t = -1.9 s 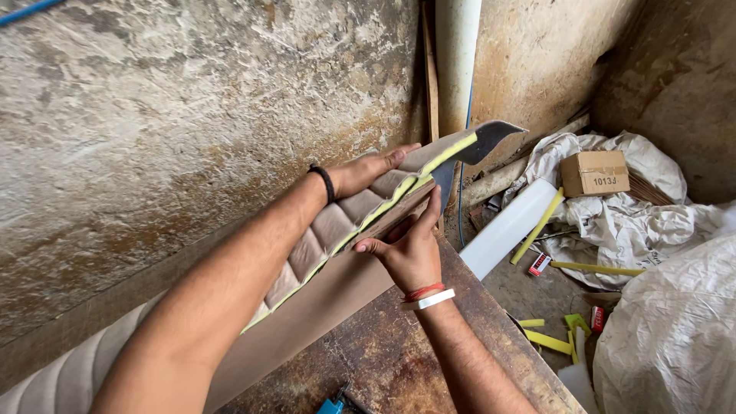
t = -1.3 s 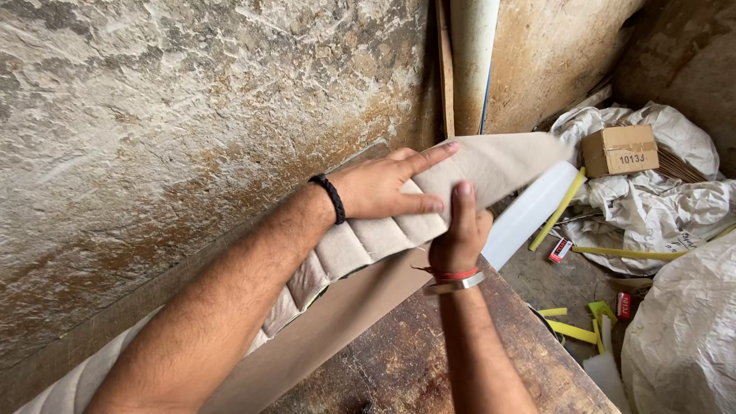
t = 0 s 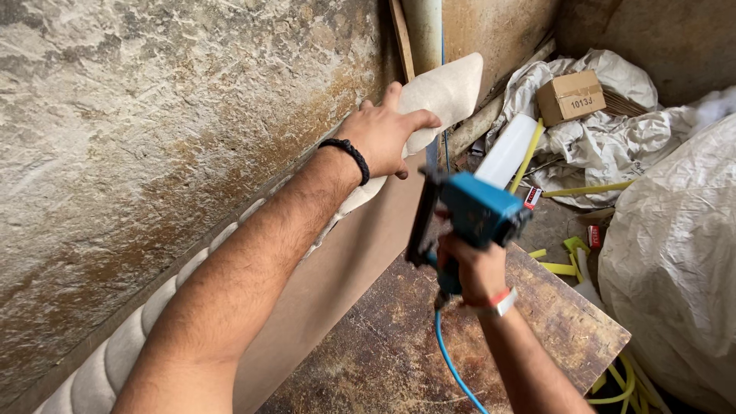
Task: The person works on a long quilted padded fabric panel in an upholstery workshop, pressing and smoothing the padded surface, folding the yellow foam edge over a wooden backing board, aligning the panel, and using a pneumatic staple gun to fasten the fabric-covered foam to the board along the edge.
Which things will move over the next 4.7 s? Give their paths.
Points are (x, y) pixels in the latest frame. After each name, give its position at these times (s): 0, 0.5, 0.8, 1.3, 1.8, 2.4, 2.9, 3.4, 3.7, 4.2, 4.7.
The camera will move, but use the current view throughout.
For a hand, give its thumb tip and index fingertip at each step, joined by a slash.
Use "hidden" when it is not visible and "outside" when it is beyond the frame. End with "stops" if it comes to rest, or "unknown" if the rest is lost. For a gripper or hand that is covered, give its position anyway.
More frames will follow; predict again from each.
long quilted padded panel with wooden backing board: (299, 293) (299, 287) (300, 288) (224, 340) (190, 370) (178, 367) (192, 349) (189, 349) (200, 341) (199, 348) (171, 363)
blue pneumatic staple gun: (462, 228) (447, 210) (440, 208) (384, 267) (363, 323) (353, 364) (353, 364) (390, 330) (382, 312) (303, 289) (330, 318)
left hand: (398, 181)/(437, 125) (391, 177)/(433, 128) (392, 165)/(429, 127) (339, 210)/(340, 142) (159, 387)/(122, 323) (150, 381)/(132, 309) (246, 316)/(216, 232) (228, 290)/(214, 207) (232, 289)/(220, 207) (229, 288)/(225, 204) (213, 298)/(170, 234)
right hand: (443, 240)/(442, 215) (428, 223)/(423, 198) (419, 216)/(414, 199) (383, 281)/(368, 253) (369, 337)/(368, 299) (240, 265)/(243, 276) (259, 268)/(267, 286) (389, 351)/(384, 325) (377, 322)/(383, 307) (344, 285)/(293, 258) (356, 320)/(332, 290)

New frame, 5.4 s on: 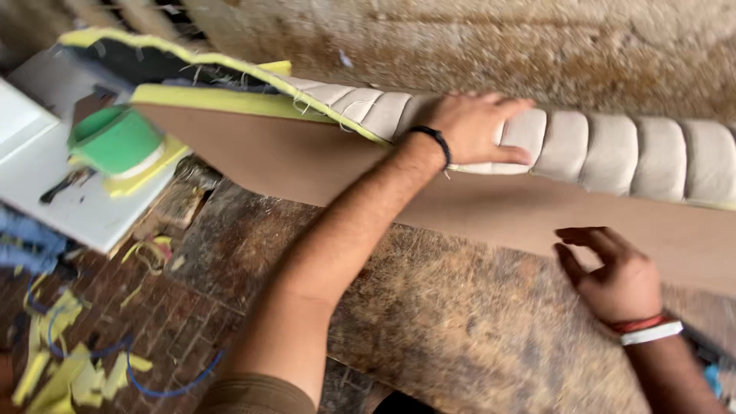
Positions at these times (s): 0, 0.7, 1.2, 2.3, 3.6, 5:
long quilted padded panel with wooden backing board: (489, 184) (477, 187) (354, 155) (228, 121) (261, 123) (255, 123)
blue pneumatic staple gun: (707, 368) (501, 290) (327, 250) stops
left hand: (528, 164)/(529, 100) (504, 161)/(516, 93) (272, 97)/(315, 98) (166, 72)/(170, 65) (210, 82)/(239, 80) (184, 116)/(185, 71)
right hand: (571, 260)/(574, 247) (491, 301)/(505, 289) (296, 161)/(312, 111) (184, 132)/(178, 66) (213, 113)/(195, 111) (213, 114)/(201, 117)

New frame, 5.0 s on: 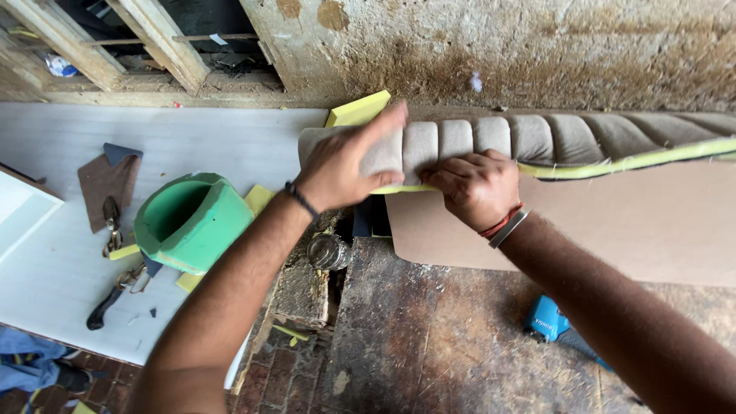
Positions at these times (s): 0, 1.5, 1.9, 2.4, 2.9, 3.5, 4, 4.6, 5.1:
long quilted padded panel with wooden backing board: (575, 190) (605, 189) (557, 180) (586, 189) (720, 196) (667, 217) (654, 218) (731, 216) (676, 208)
blue pneumatic staple gun: (558, 325) (474, 277) (429, 228) (460, 255) (603, 341) (603, 341) (603, 341) (589, 334) outside
left hand: (401, 186)/(399, 121) (393, 182)/(406, 124) (387, 179)/(409, 121) (382, 184)/(401, 123) (423, 202)/(470, 122) outside (704, 221)/outside (677, 199)/outside (669, 195)/outside
right hand: (445, 178)/(426, 183) (486, 306)/(466, 246) (447, 245)/(428, 197) (475, 269)/(458, 225) (615, 283)/(625, 270) outside (704, 214)/(672, 224) (566, 353)/(583, 331) (721, 314)/outside

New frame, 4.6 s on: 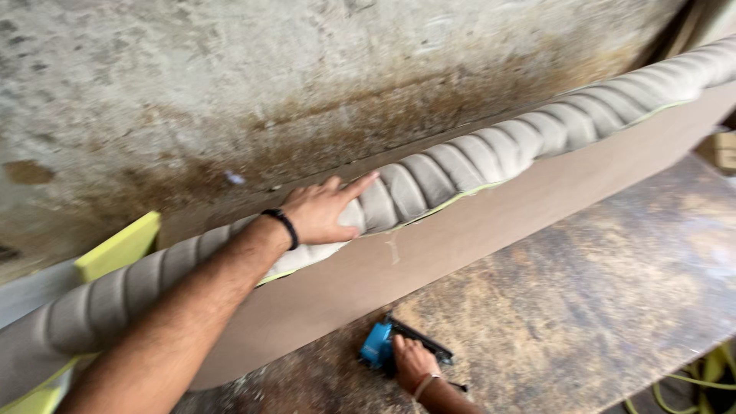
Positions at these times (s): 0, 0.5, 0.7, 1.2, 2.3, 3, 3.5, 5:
long quilted padded panel with wooden backing board: (385, 236) (358, 243) (351, 253) (359, 252) (531, 190) (488, 175) (454, 179) outside
blue pneumatic staple gun: (397, 348) (421, 288) (416, 265) (426, 277) (670, 280) (696, 252) stops
left hand: (353, 237)/(374, 173) (351, 235)/(382, 173) (347, 236)/(382, 175) (345, 241)/(375, 175) (533, 184)/(516, 115) (492, 155)/(483, 102) (486, 139)/(470, 100) (681, 338)/(625, 332)
right hand: (397, 372)/(402, 345) (420, 303)/(412, 263) (421, 273)/(404, 238) (431, 279)/(408, 252) (647, 300)/(647, 267) (495, 251)/(492, 252) (467, 237)/(453, 250) unknown

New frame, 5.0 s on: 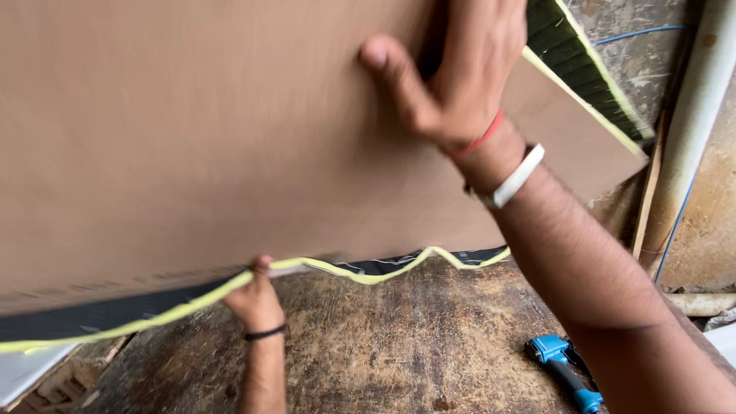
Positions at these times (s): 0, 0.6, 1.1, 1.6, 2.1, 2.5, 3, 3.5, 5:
long quilted padded panel with wooden backing board: (276, 149) (337, 282) (311, 286) (320, 282) (326, 278) (332, 276) (340, 272) (340, 286) (324, 276)
left hand: (261, 252)/(259, 256) (359, 347)/(363, 350) (329, 274)/(334, 266) (342, 215)/(331, 212) (330, 235)/(325, 230) (341, 241)/(332, 241) (343, 293)/(345, 268) (358, 268)/(349, 283) (340, 246)/(330, 242)
right hand: (366, 45)/outside (341, 263)/(347, 242) (349, 267)/(343, 262) (373, 266)/(371, 266) (369, 276)/(363, 277) (375, 294)/(354, 281) (365, 268)/(352, 235) (373, 280)/(375, 270) (356, 238)/(358, 234)

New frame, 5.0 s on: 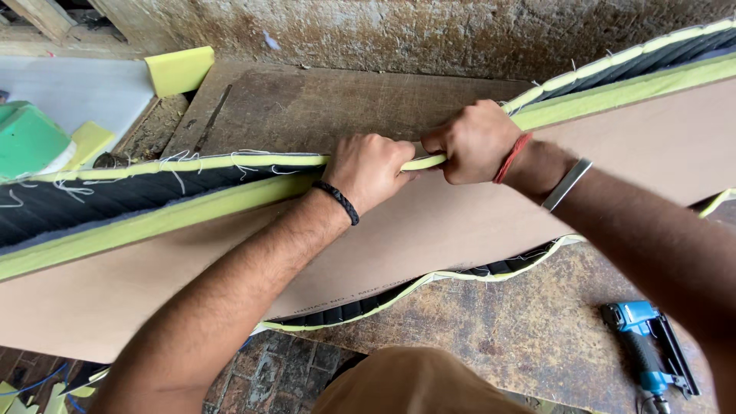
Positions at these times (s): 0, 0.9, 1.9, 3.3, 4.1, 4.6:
long quilted padded panel with wooden backing board: (385, 219) (479, 291) (464, 319) (501, 264) (484, 237) (422, 271)
left hand: (414, 175)/(399, 165) (455, 355)/(455, 353) (468, 396)/(462, 396) (468, 295)/(520, 266) (461, 218)/(493, 180) (452, 247)/(468, 172)
right hand: (440, 160)/(445, 156) (522, 353)/(533, 357) (515, 369)/(505, 383) (492, 304)/(524, 283) (466, 238)/(447, 253) (462, 242)/(438, 252)

